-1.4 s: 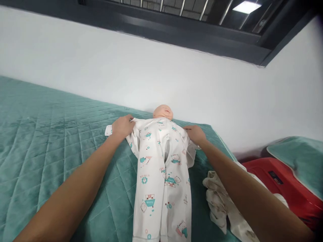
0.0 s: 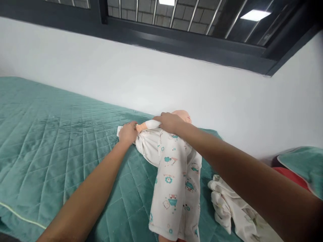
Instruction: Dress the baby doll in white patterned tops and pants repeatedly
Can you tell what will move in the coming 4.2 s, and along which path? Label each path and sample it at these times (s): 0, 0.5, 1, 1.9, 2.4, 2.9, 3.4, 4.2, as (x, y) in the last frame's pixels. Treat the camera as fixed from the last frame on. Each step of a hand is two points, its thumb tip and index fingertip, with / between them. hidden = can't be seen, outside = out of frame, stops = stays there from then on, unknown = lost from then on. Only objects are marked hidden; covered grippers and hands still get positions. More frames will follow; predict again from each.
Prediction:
baby doll in patterned clothes: (176, 155) (172, 154) (172, 150) (166, 169) (166, 172) (167, 164) (165, 162) (168, 159)
white baby top: (147, 145) (146, 148) (147, 154) (193, 150) (192, 153) (190, 152) (189, 150) (193, 152)
left hand: (136, 128)/(138, 125) (142, 130)/(144, 123) (151, 130)/(154, 125) (190, 139)/(189, 136) (190, 143)/(191, 140) (188, 137)/(189, 132) (186, 131)/(187, 127) (181, 127)/(176, 123)
right hand: (161, 124)/(155, 122) (156, 126)/(152, 121) (191, 137)/(189, 132) (202, 139)/(200, 141) (200, 139)/(198, 141) (205, 140)/(203, 141) (208, 138)/(203, 139) (207, 140)/(207, 130)

